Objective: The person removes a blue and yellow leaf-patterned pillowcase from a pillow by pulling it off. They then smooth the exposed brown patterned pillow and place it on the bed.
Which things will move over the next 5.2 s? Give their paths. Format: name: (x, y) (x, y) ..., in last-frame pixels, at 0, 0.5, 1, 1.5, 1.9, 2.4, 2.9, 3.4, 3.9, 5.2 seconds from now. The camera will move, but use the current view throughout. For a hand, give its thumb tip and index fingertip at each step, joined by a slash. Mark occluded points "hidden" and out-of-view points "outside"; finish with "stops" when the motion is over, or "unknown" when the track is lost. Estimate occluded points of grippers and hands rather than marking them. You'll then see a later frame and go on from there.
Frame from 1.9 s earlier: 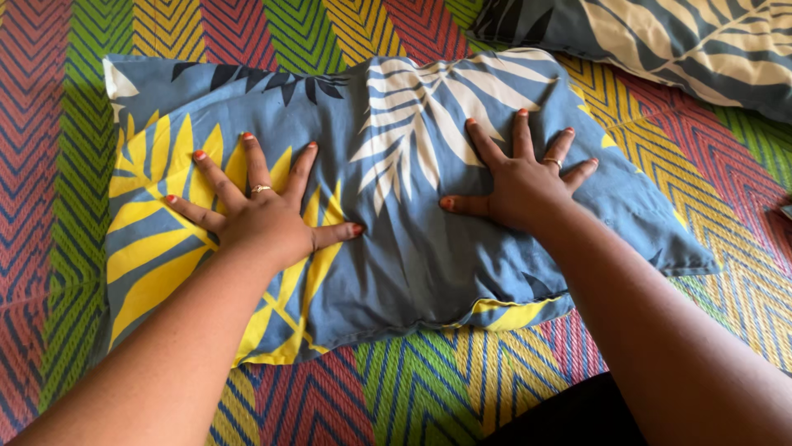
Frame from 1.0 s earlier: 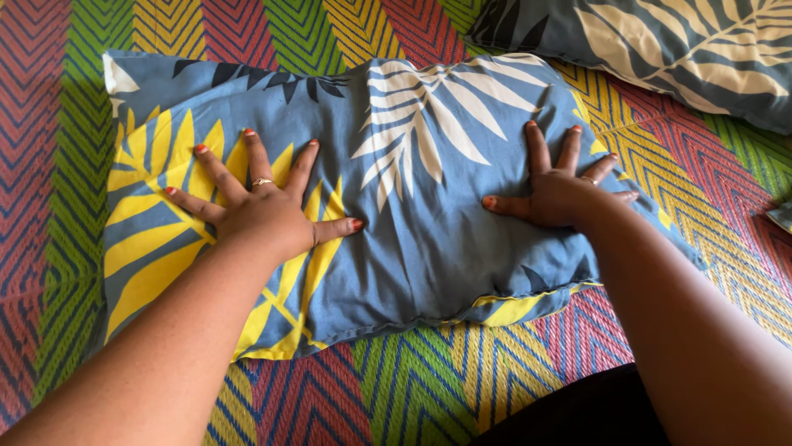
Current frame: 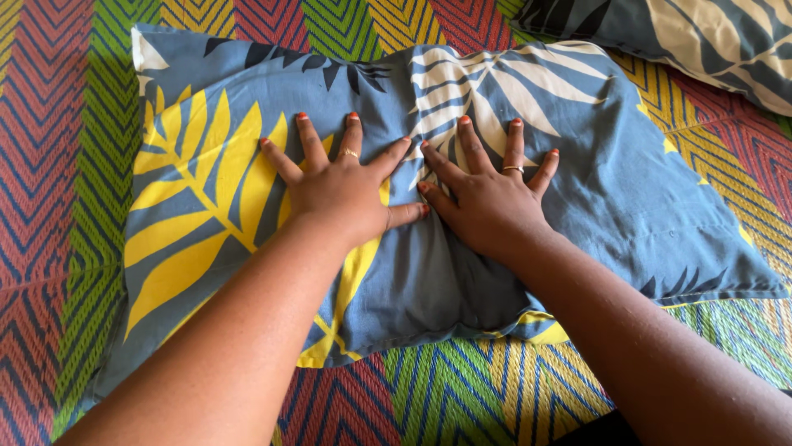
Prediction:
left hand: (419, 214)/(405, 138) (362, 130)/(313, 61) (362, 163)/(307, 95) (342, 155)/(291, 108) (325, 169)/(277, 121) (333, 178)/(283, 127) (323, 172)/(276, 127) (281, 169)/(234, 124) (290, 173)/(245, 127) (296, 198)/(274, 129)
right hand: (423, 194)/(427, 150) (420, 190)/(422, 146) (419, 190)/(421, 146) (425, 180)/(427, 137) (426, 177)/(428, 134) (389, 201)/(389, 144) (363, 226)/(348, 165) (462, 130)/(491, 84) (463, 121)/(495, 80) (473, 274)/(468, 194)

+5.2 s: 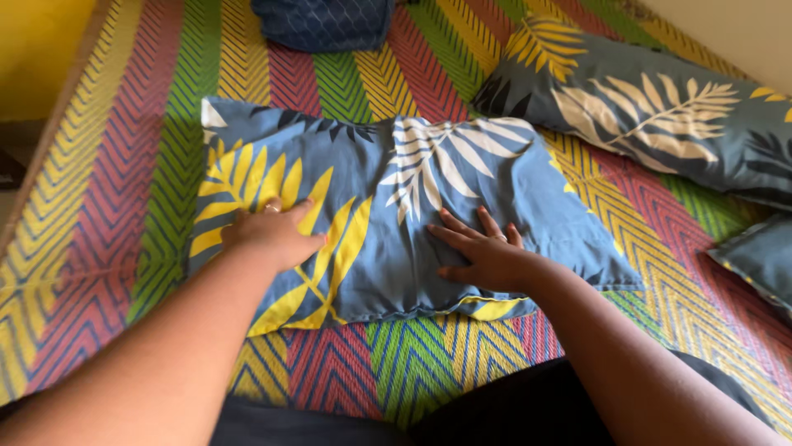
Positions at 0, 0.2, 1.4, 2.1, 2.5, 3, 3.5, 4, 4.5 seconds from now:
blue and yellow leaf-patterned pillowcase: (390, 217) (390, 217) (400, 199) (401, 196) (385, 201) (332, 119) (406, 165) (417, 228) (414, 217)
brown patterned pillow: hidden hidden hidden hidden hidden (445, 224) (432, 204) (458, 228) (443, 226)
left hand: (322, 239)/(306, 200) (309, 271)/(303, 227) (365, 247)/(390, 210) (361, 192)/(372, 190) (325, 154)/(343, 152) (361, 207)/(329, 142) (354, 198)/(326, 160) (416, 253)/(380, 197) (398, 240)/(374, 196)
right hand: (440, 278)/(432, 230) (465, 281)/(460, 243) (485, 296)/(486, 204) (473, 274)/(486, 188) (461, 248)/(464, 194) (461, 103)/(474, 102) (490, 108)/(487, 100) (483, 169)/(482, 189) (477, 151)/(502, 159)

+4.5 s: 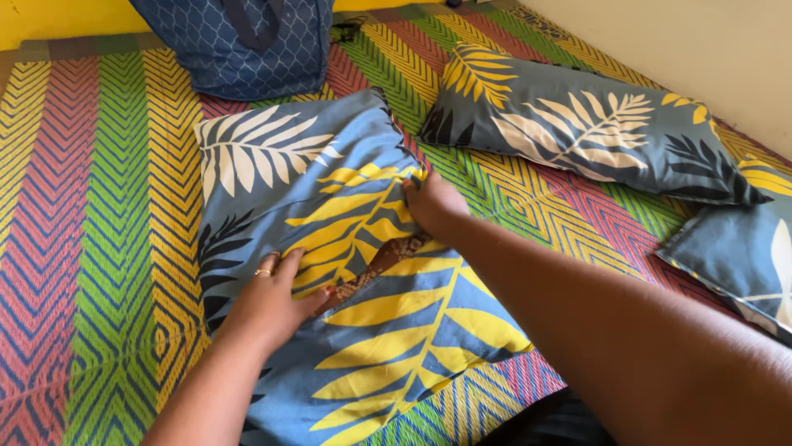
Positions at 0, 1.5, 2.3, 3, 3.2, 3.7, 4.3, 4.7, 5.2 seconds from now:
blue and yellow leaf-patterned pillowcase: (346, 260) (329, 238) (319, 223) (324, 230) (326, 229) (323, 236) (334, 242) (333, 222) (343, 209)
brown patterned pillow: (377, 266) (360, 278) (370, 256) (359, 281) (358, 286) (351, 276) (335, 297) (336, 274) (339, 256)
left hand: (326, 292)/(296, 247) (291, 289)/(265, 255) (314, 278)/(336, 260) (323, 326)/(313, 328) (326, 335)/(315, 329) (328, 331)/(320, 326) (324, 408)/(335, 422) (321, 345)/(323, 325) (297, 272)/(286, 227)
right hand: (402, 182)/(430, 186) (379, 308)/(408, 281) (404, 308)/(407, 266) (392, 327)/(404, 322) (395, 341)/(400, 329) (354, 346)/(339, 315) (376, 294)/(377, 280) (413, 255)/(403, 235) (396, 271)/(389, 251)

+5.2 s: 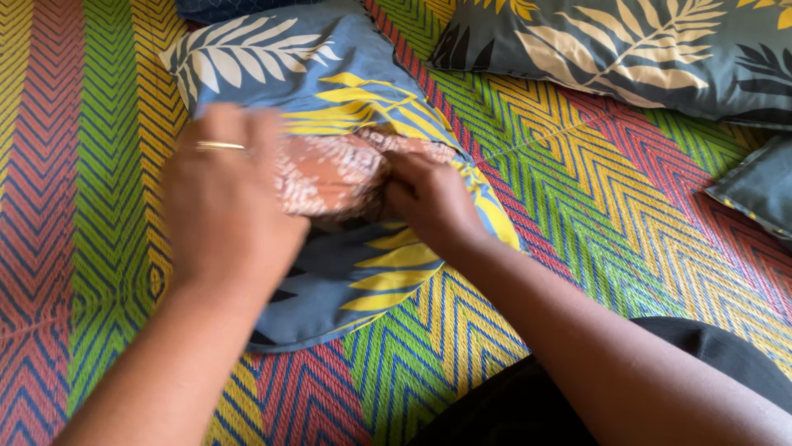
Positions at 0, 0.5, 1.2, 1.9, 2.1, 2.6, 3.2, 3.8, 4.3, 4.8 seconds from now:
blue and yellow leaf-patterned pillowcase: (334, 124) (320, 142) (291, 111) (277, 131) (282, 128) (281, 128) (264, 155) (241, 208) (278, 196) (267, 194)
brown patterned pillow: (332, 176) (326, 204) (279, 195) (295, 258) (289, 262) (271, 268) (241, 294) (229, 319) (268, 330) (261, 313)
left hand: (284, 189)/(268, 138) (311, 207)/(323, 192) (206, 152)/(216, 143) (265, 235)/(265, 220) (314, 235)/(288, 188) (349, 256)/(335, 187) (392, 277)/(337, 190) (361, 264)/(358, 254) (398, 302)/(396, 294) (383, 262)/(382, 263)
right hand: (393, 194)/(385, 171) (332, 244)/(336, 206) (381, 326)/(365, 289) (397, 207)/(394, 230) (379, 219)/(393, 237) (370, 225)/(393, 192) (360, 208)/(371, 214) (356, 210)/(363, 220) (393, 182)/(397, 190) (362, 228)/(366, 259)

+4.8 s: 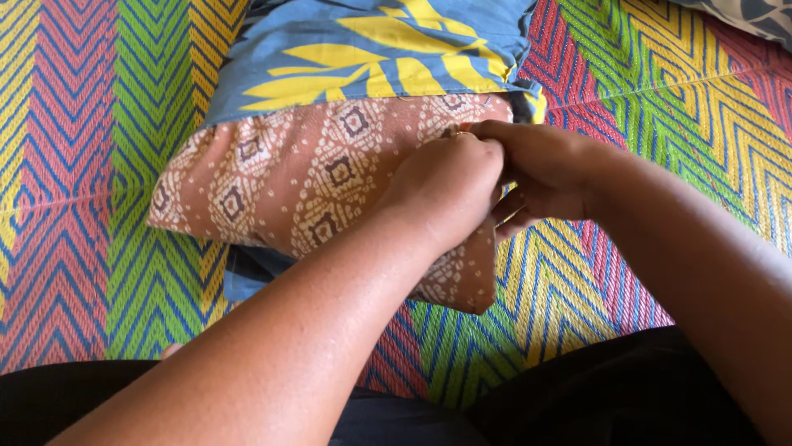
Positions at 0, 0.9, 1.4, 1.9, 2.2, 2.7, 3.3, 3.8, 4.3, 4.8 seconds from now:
blue and yellow leaf-patterned pillowcase: (377, 52) (439, 37) (444, 30) (416, 36) (418, 51) (414, 50) (412, 58) (398, 40) (380, 28) (395, 1)
brown patterned pillow: (334, 192) (499, 157) (488, 150) (529, 145) (568, 138) (581, 134) (583, 130) (560, 138) (530, 142) (463, 161)
left hand: (488, 178)/(483, 180) (457, 130)/(399, 93) (443, 133)/(363, 81) (451, 82)/(393, 117) (484, 76)/(446, 148) (497, 111)/(456, 135) (485, 107)/(457, 121) (438, 80)/(420, 109) (422, 122)/(330, 99) (326, 85)/(306, 39)
right hand: (475, 131)/(463, 170) (608, 90)/(632, 76) (470, 160)/(515, 84) (483, 147)/(484, 99) (429, 199)/(458, 116) (439, 200)/(467, 133) (463, 174)/(464, 134) (489, 175)/(486, 164) (442, 200)/(440, 188) (442, 150)/(445, 79)

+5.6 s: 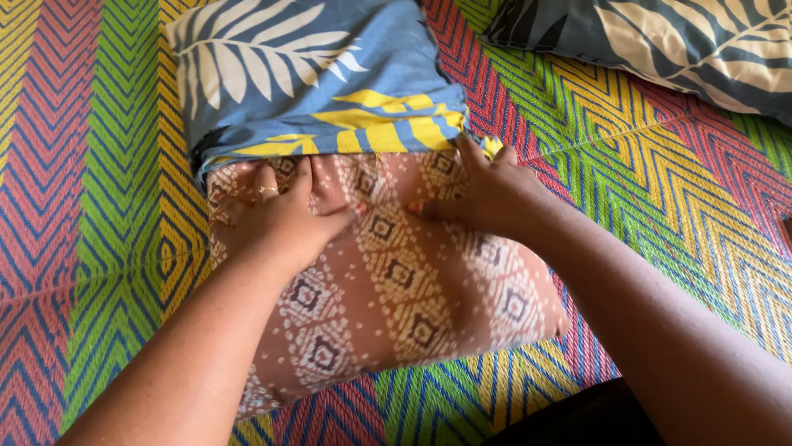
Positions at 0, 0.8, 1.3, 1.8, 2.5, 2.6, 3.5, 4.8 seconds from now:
blue and yellow leaf-patterned pillowcase: (322, 87) (355, 86) (352, 99) (351, 101) (381, 102) (387, 102) (373, 93) (306, 126)
brown patterned pillow: (384, 273) (306, 288) (274, 295) (256, 300) (276, 297) (278, 302) (284, 310) (468, 261)
left hand: (356, 213)/(303, 153) (398, 217)/(352, 156) (459, 284)/(392, 186) (410, 263)/(373, 202) (427, 326)/(400, 251) (425, 298)/(398, 206) (298, 186)/(184, 137) (382, 200)/(368, 222)
right hand: (419, 214)/(464, 129) (436, 212)/(449, 209) (418, 206)/(430, 213) (454, 210)/(446, 180) (490, 161)/(492, 146) (489, 160)/(495, 145) (369, 310)/(397, 212) (407, 209)/(410, 174)

